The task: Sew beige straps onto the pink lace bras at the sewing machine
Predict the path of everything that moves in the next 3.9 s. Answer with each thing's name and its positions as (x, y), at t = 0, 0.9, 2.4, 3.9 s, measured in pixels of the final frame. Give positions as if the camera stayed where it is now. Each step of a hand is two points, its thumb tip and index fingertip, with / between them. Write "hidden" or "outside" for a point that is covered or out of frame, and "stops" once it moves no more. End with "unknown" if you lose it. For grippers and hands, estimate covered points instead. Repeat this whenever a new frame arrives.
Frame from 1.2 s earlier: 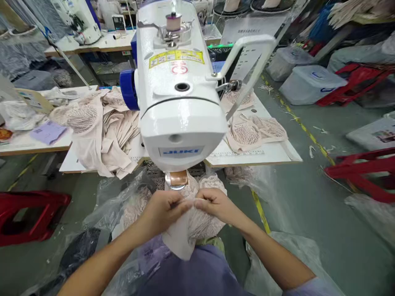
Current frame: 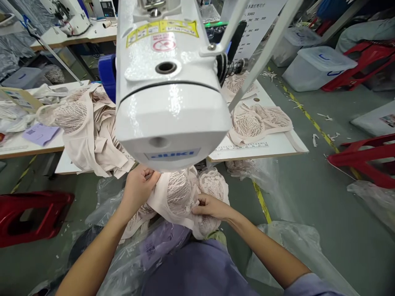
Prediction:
pink lace bra: (180, 197) (200, 231) (182, 189) (182, 183)
left hand: (157, 173)/(144, 182) (220, 279)/(218, 237) (168, 168)/(157, 168) (155, 165)/(146, 171)
right hand: (192, 212)/(189, 210) (209, 258)/(204, 272) (180, 175)/(185, 174) (209, 176)/(203, 172)

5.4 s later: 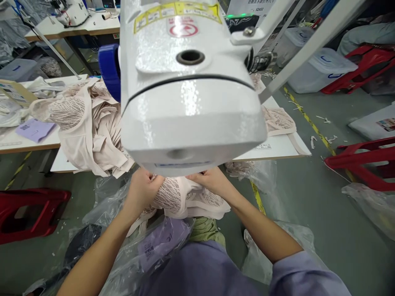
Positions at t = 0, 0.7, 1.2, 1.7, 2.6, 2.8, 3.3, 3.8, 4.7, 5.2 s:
pink lace bra: (184, 194) (185, 195) (201, 195) (181, 199) (218, 190) stops
pink lace bra: (133, 216) (133, 216) (133, 216) (133, 216) (156, 252) (188, 269) (200, 261) (186, 201) (185, 204) (202, 213)
left hand: (162, 173)/(160, 177) (171, 207)/(168, 187) (169, 205)/(177, 190) (129, 211)/(127, 216) (144, 214)/(145, 213) (163, 217)/(162, 225) (205, 225)/(194, 238) (168, 175)/(156, 188) (159, 174)/(146, 182) (159, 183)/(158, 176)
right hand: (184, 173)/(196, 179) (204, 184)/(212, 193) (252, 186)/(262, 197) (186, 197)/(187, 185) (162, 267)/(163, 257) (199, 275)/(202, 266) (202, 243)/(191, 211) (183, 175)/(195, 183) (196, 209)/(195, 214) (220, 213)/(214, 220)

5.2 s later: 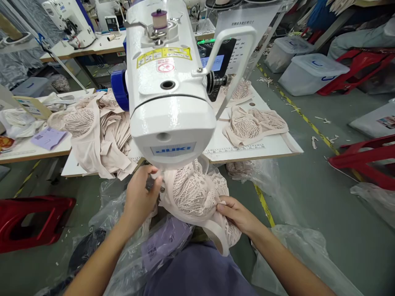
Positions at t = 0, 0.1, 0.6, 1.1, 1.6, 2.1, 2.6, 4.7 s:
pink lace bra: (194, 197) (198, 201) (175, 234) (185, 232) (185, 239) (193, 215) (200, 230) (209, 236)
left hand: (159, 179)/(159, 173) (176, 200)/(177, 184) (182, 202)/(179, 216) (183, 211)/(179, 227) (182, 205)/(178, 219) (186, 208)/(180, 219) (189, 231)/(188, 231) (174, 183)/(179, 183)
right hand: (214, 205)/(210, 212) (212, 214)/(212, 225) (200, 232)/(200, 217) (186, 225)/(181, 232) (201, 216)/(179, 216) (207, 238)/(210, 264) (244, 145)/(246, 130) unknown

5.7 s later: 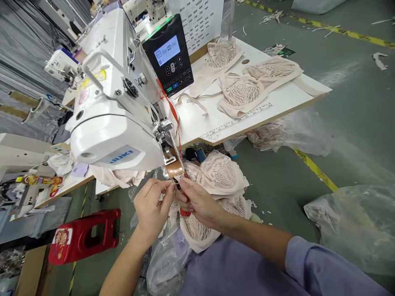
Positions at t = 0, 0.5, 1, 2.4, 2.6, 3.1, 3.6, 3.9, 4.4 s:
thread snips on a red cord: (180, 189) (196, 180) (176, 160) (191, 176) hidden hidden hidden hidden hidden
left hand: (170, 185)/(171, 184) (159, 167)/(160, 173) (162, 164)/(163, 175) (178, 178)/(179, 183) (168, 169)/(171, 180) (168, 166)/(170, 178) (168, 166)/(168, 181) (168, 166)/(169, 180) (168, 164)/(170, 176)
right hand: (180, 177)/(178, 191) (187, 181)/(193, 188) (171, 162)/(167, 157) (196, 167)/(193, 180) (226, 157)/(226, 157) (240, 166)/(242, 158) (236, 169)/(236, 161) (235, 170)/(235, 163) (224, 169)/(221, 164)

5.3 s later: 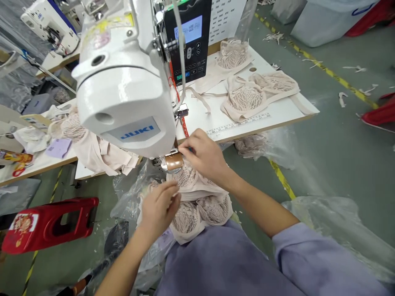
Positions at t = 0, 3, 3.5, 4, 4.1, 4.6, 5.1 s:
pink lace bra: (199, 214) (177, 173) (179, 174) (178, 169) (181, 164) (174, 183) (172, 172)
right hand: (182, 148)/(181, 151) (174, 155)/(186, 154) (189, 150)/(184, 145) (204, 153)/(201, 154) (211, 149)/(209, 149) (176, 170)/(182, 176) (171, 157)/(183, 161)

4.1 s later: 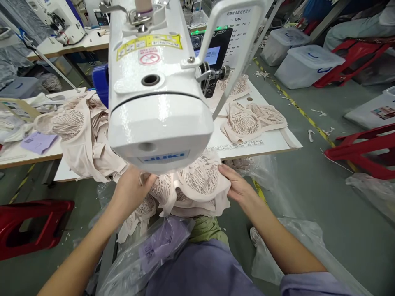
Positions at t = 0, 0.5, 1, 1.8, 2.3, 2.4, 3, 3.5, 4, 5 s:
pink lace bra: (185, 183) (183, 205) (184, 196) (181, 192) (181, 191) (180, 192) (196, 193) (193, 191) stops
left hand: (155, 177)/(153, 178) (173, 191)/(168, 200) (162, 171)/(162, 172) (173, 211)/(157, 185) (156, 207)/(158, 189) (149, 206)/(151, 188) (179, 211)/(182, 194) (166, 213)/(168, 200) (168, 241)/(176, 229) (200, 230)/(218, 221)
right hand: (215, 170)/(210, 168) (180, 189)/(185, 195) (175, 173)/(185, 178) (191, 175)/(200, 183) (198, 180)/(200, 186) (202, 182)/(204, 188) (233, 170)/(231, 167) unknown

